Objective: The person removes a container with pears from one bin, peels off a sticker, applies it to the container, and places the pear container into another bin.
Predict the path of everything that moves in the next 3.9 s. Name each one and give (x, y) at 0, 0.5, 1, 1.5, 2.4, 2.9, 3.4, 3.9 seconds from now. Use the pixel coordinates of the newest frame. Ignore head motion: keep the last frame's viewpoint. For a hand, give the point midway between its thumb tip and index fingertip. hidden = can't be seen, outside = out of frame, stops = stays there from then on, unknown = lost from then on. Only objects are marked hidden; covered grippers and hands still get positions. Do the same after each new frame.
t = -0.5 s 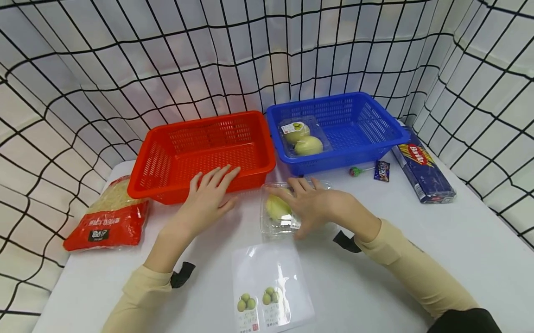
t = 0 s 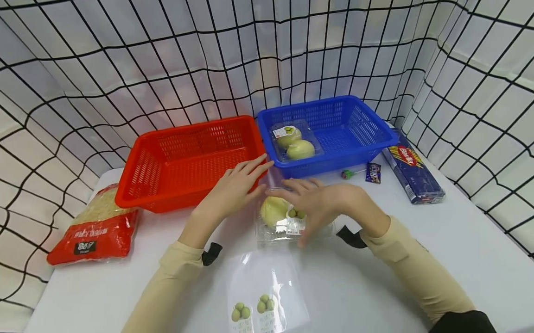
clear plastic container of pears: (295, 214) (294, 214) (302, 211) (328, 180) (348, 113) (340, 127) (340, 134) (339, 134)
right hand: (272, 216) (280, 213) (283, 210) (314, 179) (331, 100) (325, 112) (325, 122) (323, 124)

